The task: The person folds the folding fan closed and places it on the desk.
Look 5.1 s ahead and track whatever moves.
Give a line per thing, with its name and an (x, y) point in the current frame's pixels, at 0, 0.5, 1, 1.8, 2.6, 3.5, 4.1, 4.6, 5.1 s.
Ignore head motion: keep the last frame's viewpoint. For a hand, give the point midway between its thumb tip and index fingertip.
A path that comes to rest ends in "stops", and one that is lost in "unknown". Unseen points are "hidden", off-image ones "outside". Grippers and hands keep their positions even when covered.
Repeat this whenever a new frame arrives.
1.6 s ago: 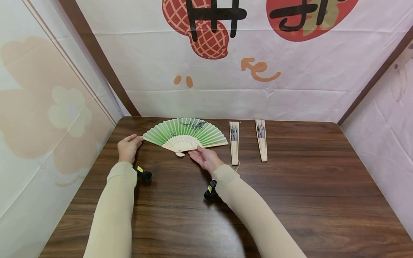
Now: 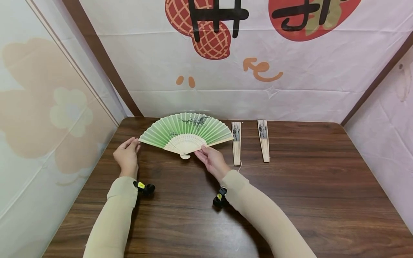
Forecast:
green folding fan: (186, 133) (189, 134) (190, 135) (193, 135) (197, 134) (198, 135) (198, 137) stops
left hand: (129, 138) (132, 137) (135, 139) (146, 140) (150, 138) (153, 137) (154, 137) stops
right hand: (193, 146) (197, 149) (197, 150) (201, 151) (197, 151) (197, 154) (197, 156) stops

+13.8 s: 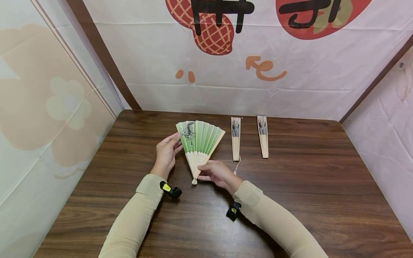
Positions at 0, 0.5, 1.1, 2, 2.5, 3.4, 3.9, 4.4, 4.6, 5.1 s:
left hand: (172, 134) (172, 134) (173, 135) (176, 135) (178, 135) (183, 137) (186, 140) stops

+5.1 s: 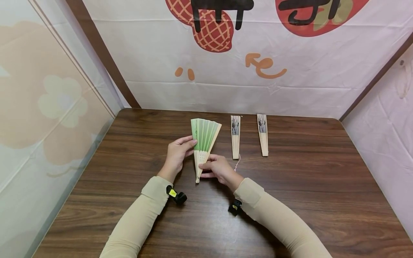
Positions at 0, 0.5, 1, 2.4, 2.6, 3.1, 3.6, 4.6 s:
left hand: (187, 139) (188, 140) (189, 140) (191, 141) (191, 140) (192, 141) (194, 142) (196, 143)

